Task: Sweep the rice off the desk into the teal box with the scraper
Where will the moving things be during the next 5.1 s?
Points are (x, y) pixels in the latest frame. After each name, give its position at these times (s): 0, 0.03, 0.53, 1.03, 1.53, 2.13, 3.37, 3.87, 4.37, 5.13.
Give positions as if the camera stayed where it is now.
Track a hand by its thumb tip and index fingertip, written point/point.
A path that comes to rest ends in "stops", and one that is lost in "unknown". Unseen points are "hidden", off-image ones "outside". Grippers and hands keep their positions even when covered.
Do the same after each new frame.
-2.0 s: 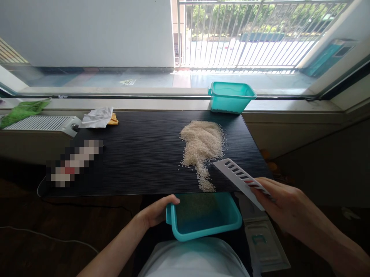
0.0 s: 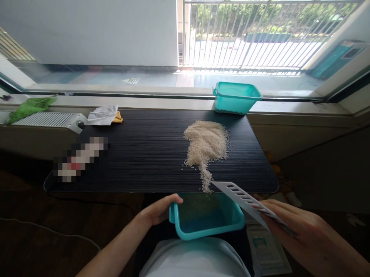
white slotted scraper: (250, 204) (251, 201) (244, 190) (242, 190) (240, 191) (220, 183) (227, 187) (259, 137) (244, 144) (230, 170)
right hand: (260, 213)/(245, 211) (259, 212)/(245, 210) (256, 198)/(244, 197) unknown

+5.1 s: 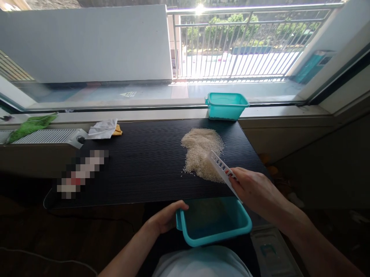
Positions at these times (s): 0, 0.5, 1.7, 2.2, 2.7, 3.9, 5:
white slotted scraper: (225, 173) (241, 179) (250, 202) (249, 178) (252, 204) (249, 207) (232, 200)
right hand: (231, 174)/(231, 184) (250, 181)/(248, 190) (265, 211)/(252, 209) (259, 184)/(258, 192) (266, 214)/(252, 212) (260, 213)/(253, 217) (248, 205)/(243, 209)

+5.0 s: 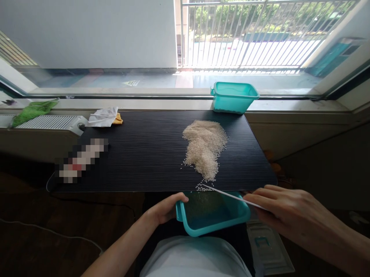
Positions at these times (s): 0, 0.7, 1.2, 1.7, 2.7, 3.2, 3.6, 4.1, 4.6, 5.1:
white slotted scraper: (232, 196) (229, 202) (235, 187) (233, 199) (248, 186) (246, 187) (245, 193) (240, 195) (235, 197) (236, 182)
right hand: (249, 203)/(243, 206) (248, 199)/(242, 206) (253, 194)/(245, 195) (250, 198)/(243, 202) (261, 189)/(255, 192) (259, 194)/(251, 194) (258, 200)/(252, 201) unknown

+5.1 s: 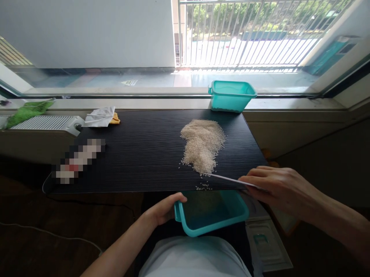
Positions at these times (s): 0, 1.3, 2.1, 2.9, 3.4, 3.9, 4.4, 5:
white slotted scraper: (234, 181) (243, 177) (237, 185) (223, 184) (229, 187) (228, 195) (221, 185) (236, 172)
right hand: (245, 188)/(244, 192) (252, 182)/(252, 188) (247, 190)/(246, 194) (238, 188)/(236, 195) (242, 186)/(239, 191) (241, 192)/(240, 200) (235, 185)/(238, 194) (246, 179)/(249, 186)

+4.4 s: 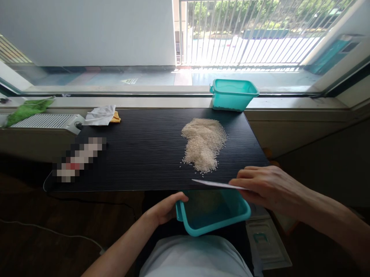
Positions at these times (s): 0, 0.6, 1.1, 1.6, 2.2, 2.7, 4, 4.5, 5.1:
white slotted scraper: (223, 185) (237, 171) hidden hidden (249, 183) (238, 179) (213, 192) (163, 160) (189, 155)
left hand: (187, 199)/(190, 200) (188, 198)/(190, 200) (189, 197)/(189, 200) (188, 198)/(190, 201) (188, 199)/(190, 202) (188, 199)/(190, 201) (185, 200)/(189, 201) (185, 198)/(187, 199) (185, 198)/(183, 198)
right hand: (237, 184)/(239, 194) (248, 178)/(250, 186) unknown

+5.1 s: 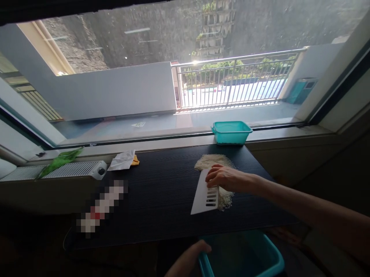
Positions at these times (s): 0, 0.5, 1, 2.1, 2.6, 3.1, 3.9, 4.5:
white slotted scraper: (206, 192) (217, 193) (242, 185) (254, 179) (263, 188) (289, 194) (272, 201) (301, 228)
teal plastic box: (240, 256) (246, 257) (231, 256) (218, 261) (231, 265) (273, 266) (265, 271) (263, 271)
pile of rice: (217, 177) (222, 175) (221, 185) (217, 180) stops
left hand: (210, 248)/(206, 248) (214, 246)/(211, 247) (202, 237)/(204, 242) (195, 246)/(193, 247) (198, 247)/(196, 248) (233, 246)/(234, 244) (227, 252)/(225, 252) (228, 252)/(226, 252)
right hand: (212, 183)/(208, 191) (229, 185)/(221, 191) (262, 195)/(249, 188) (254, 192)/(251, 190) (278, 188)/(272, 185) (308, 199)/(301, 194) (294, 205)/(280, 200) (339, 247)/(319, 237)

